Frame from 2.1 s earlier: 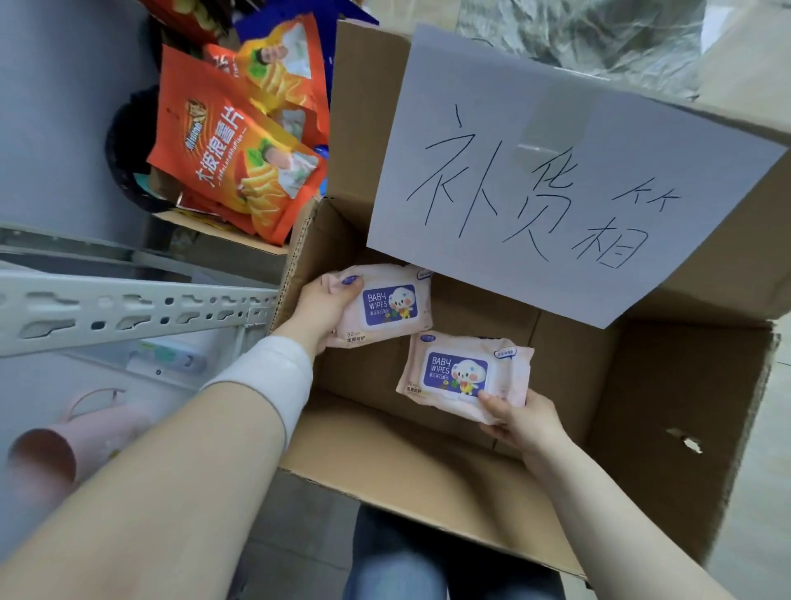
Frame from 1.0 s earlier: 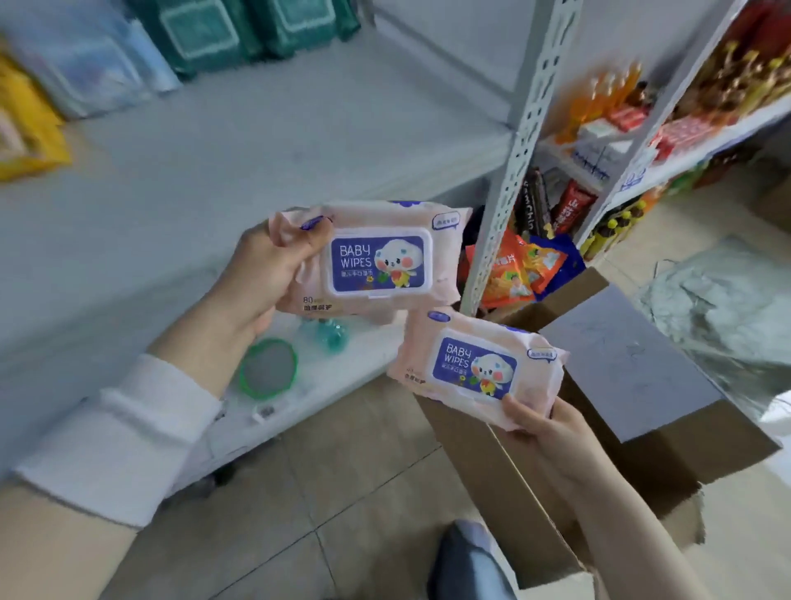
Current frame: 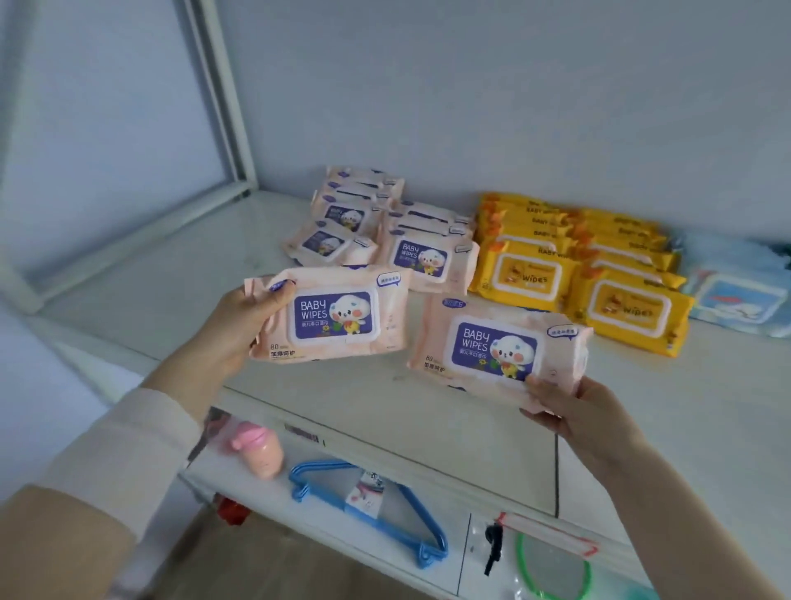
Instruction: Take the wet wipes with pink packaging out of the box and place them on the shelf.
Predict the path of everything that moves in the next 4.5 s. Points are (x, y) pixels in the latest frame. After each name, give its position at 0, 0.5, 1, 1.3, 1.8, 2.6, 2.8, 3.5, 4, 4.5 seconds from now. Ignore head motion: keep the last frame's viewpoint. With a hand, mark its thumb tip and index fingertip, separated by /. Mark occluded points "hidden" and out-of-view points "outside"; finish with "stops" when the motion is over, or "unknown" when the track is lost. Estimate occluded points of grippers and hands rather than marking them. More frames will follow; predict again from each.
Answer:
pink baby wipes pack: (330, 314) (313, 267) (320, 277) (318, 276) (315, 275) (310, 253) (319, 239) (322, 230) (332, 233) (326, 226)
pink baby wipes pack: (497, 351) (431, 287) (430, 287) stops
pink baby wipes pack: (328, 245) (328, 245) (328, 245) (328, 245) (328, 245) (317, 210) (325, 200) (313, 178) stops
pink baby wipes pack: (346, 216) (346, 216) (346, 216) (346, 216) (346, 216) (346, 216) (346, 216) (359, 193) (360, 190) (352, 185)
left hand: (294, 283)/(301, 284) (302, 244)/(303, 246) (311, 247)/(306, 241) (313, 240)/(300, 217) (295, 218)/(302, 198) (325, 206)/(315, 205) (330, 196)/(328, 205) (339, 182)/(344, 189) (345, 181)/(342, 186) (305, 215)/(346, 183)
right hand: (541, 396)/(524, 371) (444, 305)/(455, 299) (447, 300)/(490, 266) (439, 285)/(459, 245) (356, 250)/(363, 207) (310, 263)/(348, 224) (323, 252)/(360, 206) (327, 242)/(362, 188) (337, 247)/(376, 219) (334, 237)/(376, 213)

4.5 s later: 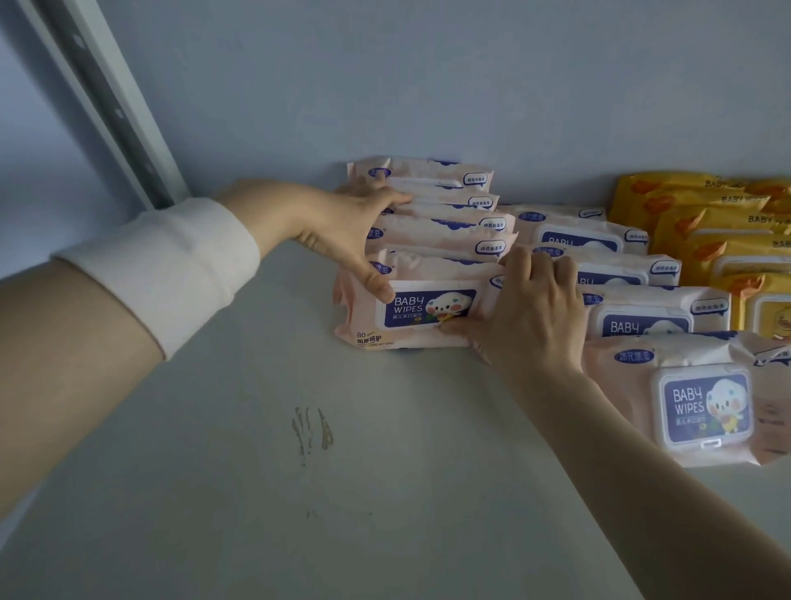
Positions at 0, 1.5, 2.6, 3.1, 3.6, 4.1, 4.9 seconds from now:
pink baby wipes pack: (423, 303) (427, 297) (489, 308) stops
pink baby wipes pack: (696, 402) (696, 402) (696, 402) (697, 404) (666, 387) (670, 385) (622, 339)
pink baby wipes pack: (614, 272) (614, 272) (614, 272) (614, 272) (614, 272) (614, 272) (586, 218)
left hand: (397, 304)/(408, 200) (399, 291)/(397, 198) (594, 275)/(581, 230) (612, 235)/(547, 206) (618, 188)/(547, 210) (637, 170)/(574, 197) (573, 220)/(566, 178)
right hand: (439, 319)/(505, 256) (460, 318)/(510, 243) (765, 293)/(752, 240) (720, 428)/(693, 300) (692, 400)/(686, 284) (691, 394)/(711, 266) (652, 374)/(702, 274)

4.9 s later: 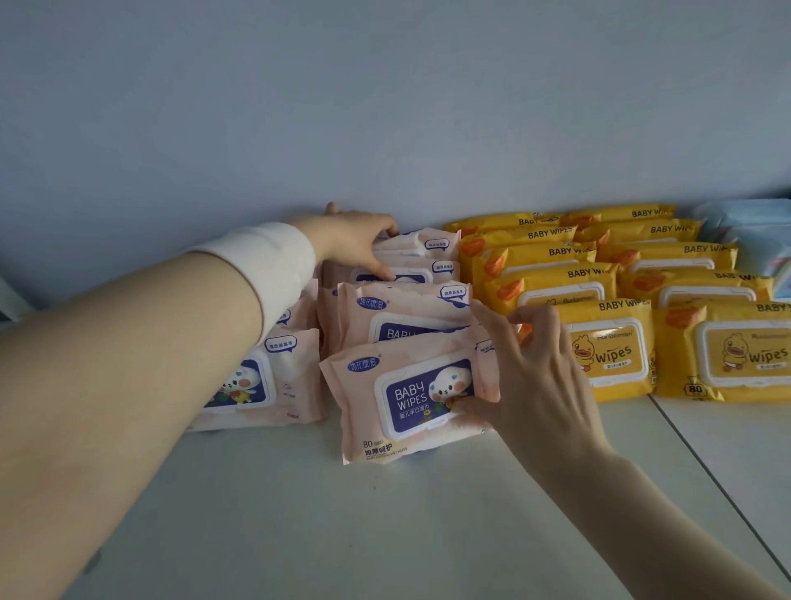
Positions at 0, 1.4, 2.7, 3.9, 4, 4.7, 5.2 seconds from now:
pink baby wipes pack: (420, 395) (417, 376) (410, 361) (409, 371) (409, 371) (407, 355) (412, 351)
pink baby wipes pack: (395, 275) (425, 281) (425, 281) (416, 275) (417, 279) (425, 269) (425, 269)
left hand: (397, 275)/(394, 235) (425, 331)/(446, 271) (410, 339)/(414, 266) (417, 262)/(410, 265) (418, 264)/(409, 269) (388, 372)/(420, 259) (382, 378)/(416, 264)
right hand: (460, 426)/(487, 319) (452, 391)/(465, 314) (444, 382)/(472, 297) (455, 357)/(464, 300) (460, 360)/(472, 300) (445, 368)/(470, 297) (466, 354)/(470, 269)

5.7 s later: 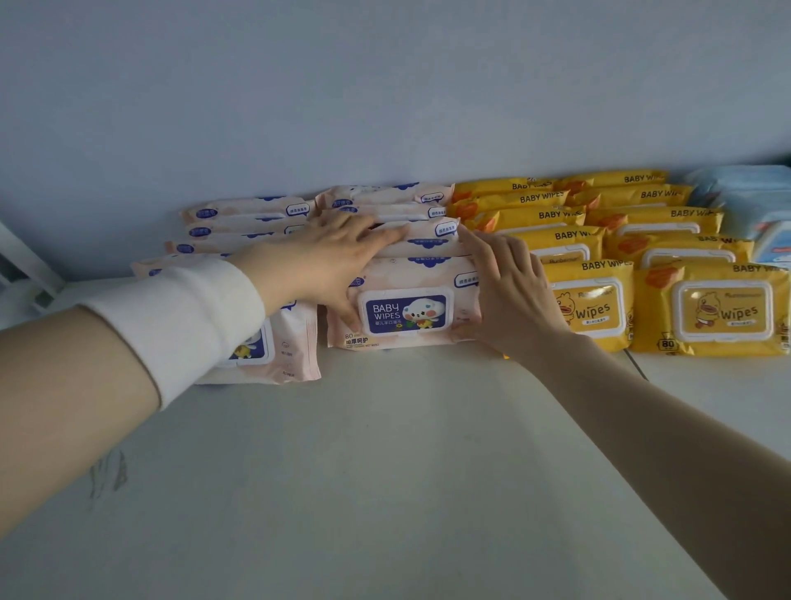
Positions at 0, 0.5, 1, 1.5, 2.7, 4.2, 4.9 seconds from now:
pink baby wipes pack: (405, 307) (402, 305) (509, 265) stops
yellow baby wipes pack: (583, 307) (583, 307) (583, 307) (583, 307) (560, 288) (662, 289) (662, 289)
yellow baby wipes pack: (714, 310) (714, 310) (714, 310) (714, 310) (714, 310) (714, 310) (686, 307)
left hand: (363, 331)/(407, 220) (379, 288)/(402, 224) (459, 259)/(476, 175) (557, 273)/(525, 224) (519, 293)/(549, 217) (698, 296)/(667, 225) (671, 312)/(658, 230)
right hand: (444, 331)/(463, 224) (442, 334)/(466, 248) (522, 302)/(516, 206) (672, 276)/(658, 210) (585, 340)/(612, 270) (788, 296)/(766, 224) (721, 314)/(714, 249)

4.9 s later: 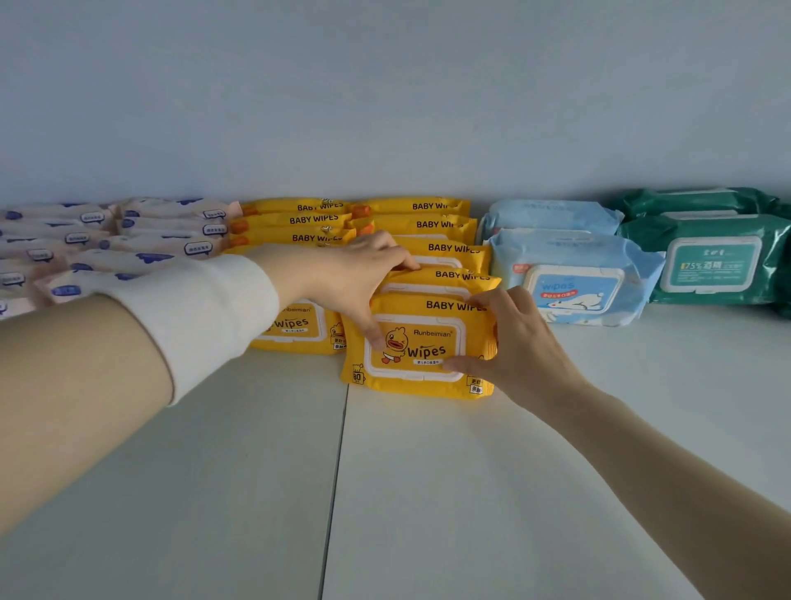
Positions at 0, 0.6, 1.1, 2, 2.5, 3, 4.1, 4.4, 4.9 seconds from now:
yellow baby wipes pack: (418, 345) (428, 318) (422, 314) (442, 319) (442, 319) (442, 319) hidden hidden hidden
light blue wipes pack: (575, 285) (575, 285) (575, 285) (575, 285) (553, 286) (550, 278) (561, 299) stops
left hand: (389, 349)/(423, 260) (408, 325)/(432, 239) (398, 323)/(426, 235) (516, 286)/(506, 231) (577, 235)/(544, 215) (540, 279)/(545, 217) (656, 293)/(620, 245) (685, 267)/(649, 218) (668, 280)/(674, 193)
right hand: (440, 357)/(463, 285) (452, 340)/(475, 261) (446, 330)/(461, 240) (689, 302)/(678, 258) (609, 285)/(630, 238) (602, 269)/(619, 224) outside outside (740, 301)/(771, 231)

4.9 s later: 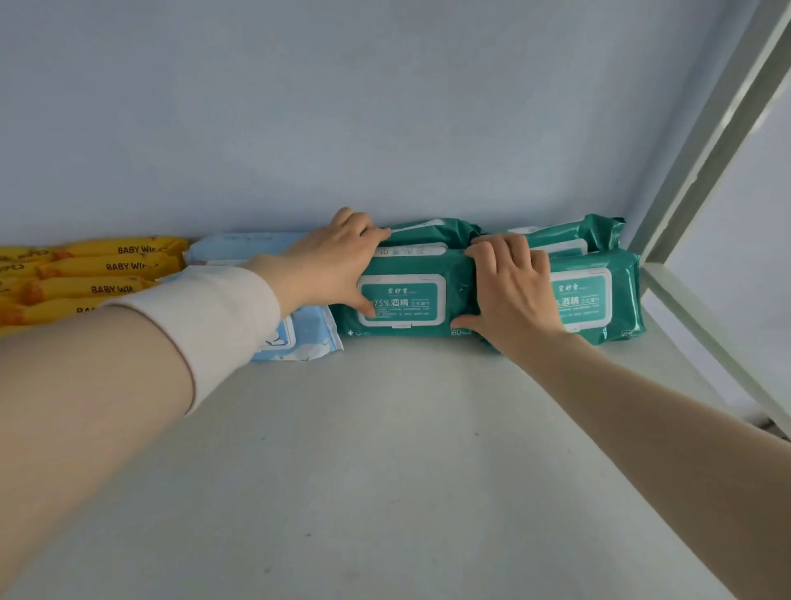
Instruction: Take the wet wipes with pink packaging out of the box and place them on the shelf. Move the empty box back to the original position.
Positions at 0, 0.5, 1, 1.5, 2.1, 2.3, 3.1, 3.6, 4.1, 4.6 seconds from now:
green alcohol wipes pack: (578, 299) (578, 299) (578, 299) (556, 307) (550, 291) (548, 293) (543, 289) (553, 287) stops
left hand: (376, 317)/(387, 227) (375, 314)/(388, 228) (462, 294)/(466, 209) (553, 294)/(538, 244) (527, 307)/(561, 219) (520, 302)/(561, 224) (510, 300)/(552, 222) (504, 301)/(539, 202) (476, 423)/(467, 347) outside
right hand: (459, 333)/(477, 262) (454, 328)/(476, 261) (545, 300)/(586, 221) (577, 326)/(625, 242) (564, 312)/(649, 244) (576, 318)/(624, 262) (573, 314)/(605, 285) (594, 321)/(658, 267) (601, 420)/(641, 352) outside

